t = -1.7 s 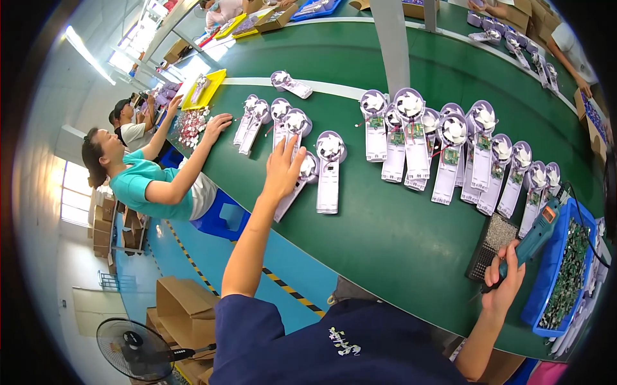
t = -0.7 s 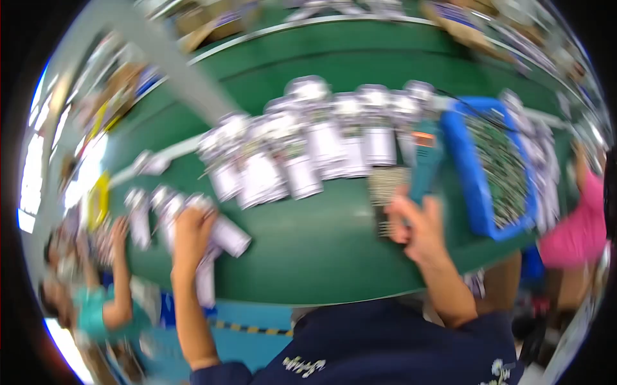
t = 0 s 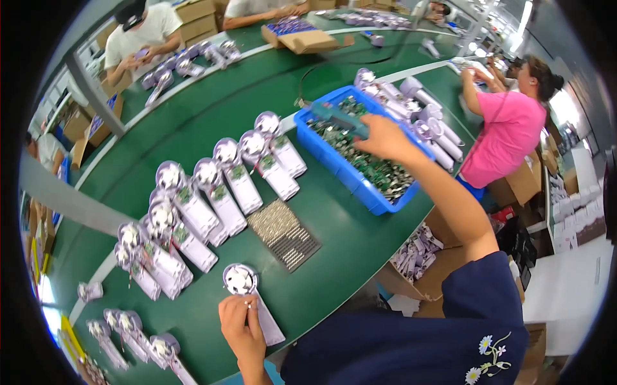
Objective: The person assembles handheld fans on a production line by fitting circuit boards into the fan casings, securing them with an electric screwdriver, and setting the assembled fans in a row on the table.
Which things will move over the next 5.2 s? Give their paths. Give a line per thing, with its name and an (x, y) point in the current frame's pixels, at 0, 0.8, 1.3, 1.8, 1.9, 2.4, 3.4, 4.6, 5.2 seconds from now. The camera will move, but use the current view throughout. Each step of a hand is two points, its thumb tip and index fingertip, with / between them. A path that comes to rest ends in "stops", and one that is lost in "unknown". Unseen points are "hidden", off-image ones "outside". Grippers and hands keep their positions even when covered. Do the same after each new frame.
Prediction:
teal electric screwdriver: (345, 122) (347, 114) (290, 241) (294, 263) (290, 266) (295, 267) (304, 254) (300, 239) (262, 276)
small green circuit board: hidden hidden (292, 288) (295, 295) (294, 300) (295, 306) (300, 299) (295, 276) (270, 296)
left hand: (252, 306)/(251, 303) (252, 312)/(243, 304) (292, 297)/(284, 277) (291, 304)/(283, 294) (287, 304)/(276, 297) (291, 308)/(266, 300) (298, 315)/(281, 296) (267, 309)/(257, 283) (253, 298)/(249, 297)
right hand: (353, 146)/(357, 134) (354, 140)/(358, 126) (300, 279)/(295, 266) (303, 303)/(294, 286) (303, 306)/(293, 290) (308, 308)/(294, 301) (307, 305)/(292, 289) (300, 281)/(295, 266) (280, 300)/(272, 280)

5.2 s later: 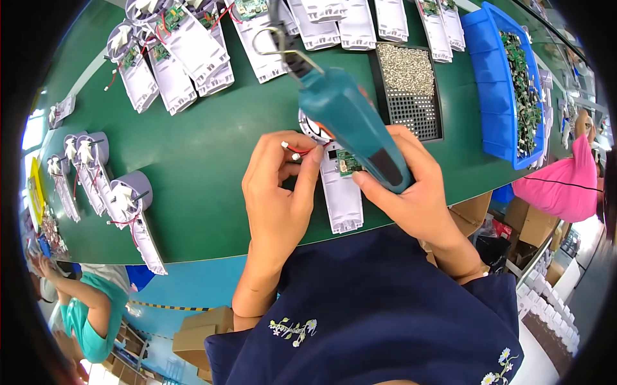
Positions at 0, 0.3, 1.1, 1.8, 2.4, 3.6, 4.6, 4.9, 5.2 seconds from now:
teal electric screwdriver: (355, 130) (338, 133) (344, 117) (546, 154) (540, 151) (518, 216) (423, 131) (390, 123) (398, 110)
lilac handheld fan casing: (335, 168) (335, 174) (333, 161) (340, 150) (356, 140) (362, 137) (362, 150) (338, 155) (346, 142)
small green circuit board: (348, 163) (337, 166) (334, 166) (338, 161) (353, 148) (368, 145) (362, 155) (335, 159) (342, 147)
left hand: (317, 153)/(311, 148) (319, 155)/(311, 150) (318, 165)/(312, 159) (333, 172)/(332, 152) (348, 161)/(346, 140) (359, 161)/(358, 136) (347, 166)/(343, 142) (324, 172)/(319, 151) (329, 160)/(320, 139)
right hand: (361, 177)/(366, 144) (349, 179)/(355, 144) (344, 164)/(353, 158) (555, 186)/(493, 153) (554, 203)/(518, 121) (538, 256)/(504, 186) (380, 174)/(380, 151) (361, 175)/(358, 157) (373, 166)/(367, 153)

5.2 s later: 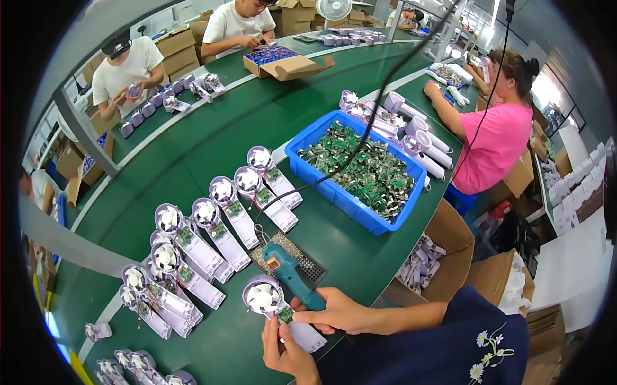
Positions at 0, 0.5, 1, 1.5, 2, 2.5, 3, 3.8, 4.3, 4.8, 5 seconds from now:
teal electric screwdriver: (292, 276) (299, 271) (317, 257) (305, 268) (238, 185) (218, 193) (276, 163) (374, 109) (347, 121) (285, 291) (293, 286)
lilac handheld fan casing: (281, 312) (286, 309) (298, 295) (287, 306) (218, 218) (214, 232) (218, 238) stops
lilac handheld fan casing: (180, 379) (180, 379) (180, 379) (180, 379) (180, 379) (180, 379) (180, 379) (227, 359) (254, 343) (245, 342) (245, 342)
small green circuit board: (285, 314) (289, 311) (301, 297) (291, 307) (218, 215) (214, 230) (214, 235) stops
left hand: (280, 326)/(269, 318) (283, 324)/(274, 314) (295, 311)/(287, 303) (287, 316)/(280, 308) (209, 221)/(203, 213) (207, 239)/(203, 228) outside (217, 368)/(217, 369) (257, 347)/(241, 339) (308, 338)/(293, 330) (315, 333)/(293, 320)
right hand: (297, 317)/(296, 310) (300, 311)/(303, 307) (311, 298)/(314, 293) (302, 304)/(308, 302) (225, 211)/(234, 214) (219, 219)/(228, 217) (266, 192)/(268, 188) (375, 140)/(375, 129) (355, 147)/(358, 128) (315, 333)/(301, 325) (314, 326)/(296, 320)

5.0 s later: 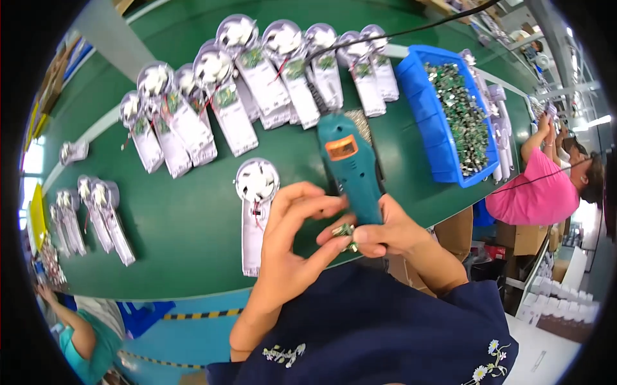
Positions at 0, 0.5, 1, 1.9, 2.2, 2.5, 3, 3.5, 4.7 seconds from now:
teal electric screwdriver: (353, 173) (384, 183) (356, 190) (380, 190) (379, 195) (388, 186) (379, 182) (317, 192) (300, 188)
lilac handheld fan casing: (256, 214) (256, 214) (256, 214) (256, 214) (256, 214) (256, 214) (277, 215) (284, 217) (284, 218)
small green circuit board: (347, 236) (357, 237) (364, 250) (353, 241) (351, 246) (352, 233) (343, 229) (306, 219) (291, 226)
left hand: (344, 240)/(335, 212) (346, 251)/(346, 232) (346, 249)/(349, 227) (344, 246)/(313, 226) (342, 254)/(312, 227) (275, 253)/(258, 229) (275, 227)/(285, 209) (274, 215)/(273, 210) (278, 227)/(274, 220)
right hand: (351, 232)/(327, 215) (357, 237)/(351, 226) (352, 240)/(343, 240) (361, 248)/(344, 232) (359, 251)/(340, 236) (358, 243)/(346, 218) (346, 238)/(339, 213) (314, 231)/(313, 206) (299, 223)/(306, 220)

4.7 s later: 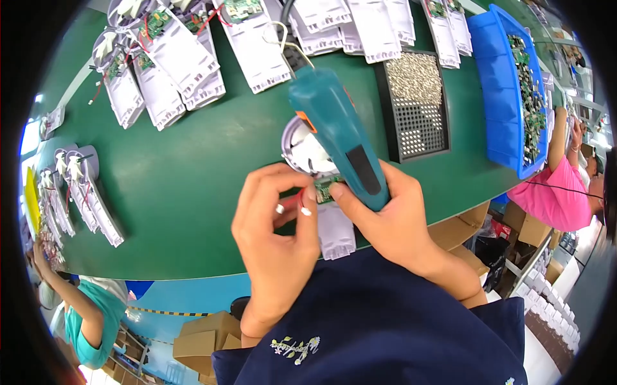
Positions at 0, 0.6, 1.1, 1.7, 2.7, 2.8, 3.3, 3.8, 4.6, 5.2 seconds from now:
teal electric screwdriver: (341, 138) (342, 148) (552, 154) (552, 156) (527, 259) (525, 261) (526, 247) (521, 248) (551, 195) (548, 206)
lilac handheld fan casing: (325, 186) (316, 184) (353, 156) (354, 156) (363, 153) stops
small green circuit board: (327, 190) (326, 186) (356, 159) (356, 158) (368, 157) (367, 156) (367, 155) (370, 155) (364, 155) (364, 156)
left hand: (310, 190)/(306, 182) (313, 203)/(309, 176) (349, 175)/(346, 151) (350, 173)/(346, 149) (358, 169)/(361, 143) (358, 168)/(361, 142) (358, 168)/(360, 141) (359, 167)/(361, 142) (377, 187)/(381, 170) (375, 188)/(379, 173)
right hand: (337, 187)/(345, 181) (355, 194)/(357, 174) (553, 206)/(530, 111) (545, 205)/(505, 108) (524, 290)/(489, 219) (524, 291)/(490, 218) (530, 288)/(487, 215) (524, 294)/(489, 216) (578, 244)/(546, 186) (572, 259)/(524, 207)

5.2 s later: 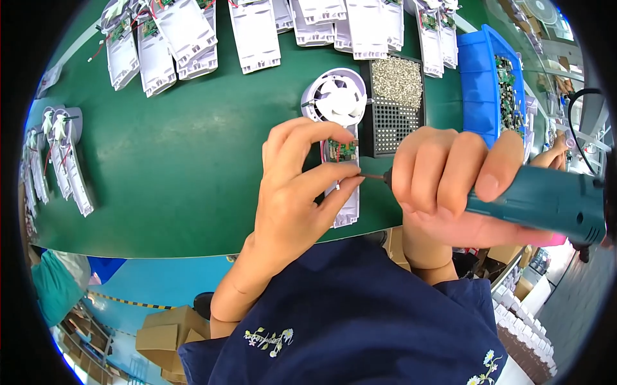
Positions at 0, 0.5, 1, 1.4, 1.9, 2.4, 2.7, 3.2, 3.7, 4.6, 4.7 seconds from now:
teal electric screwdriver: (521, 197) (510, 227) (492, 268) (523, 219) (392, 147) (396, 142) (390, 134) (453, 131) (459, 113) (479, 146) (484, 156)
lilac handheld fan casing: (339, 144) (340, 147) (341, 149) (337, 145) (325, 159) (338, 163) (333, 157) (400, 138) (419, 104) (439, 17) (451, 25)
small green circuit board: (340, 150) (344, 151) (345, 153) (346, 153) (328, 162) (340, 166) (334, 162) (400, 141) (420, 106) (442, 16) (454, 24)
left hand: (348, 183)/(354, 166) (324, 168)/(335, 142) (328, 169)/(336, 147) (326, 161)/(345, 136) (316, 165)/(317, 147) (316, 166)/(316, 149) (318, 159)/(319, 142) (380, 140)/(384, 121) (410, 100)/(412, 85) outside outside
right hand: (548, 253)/(496, 192) (514, 277)/(475, 199) (469, 256)/(446, 211) (529, 259)/(494, 177) (351, 184)/(356, 155) (351, 185)/(345, 155) (346, 179)/(343, 157) (402, 156)/(400, 134) (426, 126)/(422, 112) (459, 155)/(477, 137) (466, 124)/(459, 89)

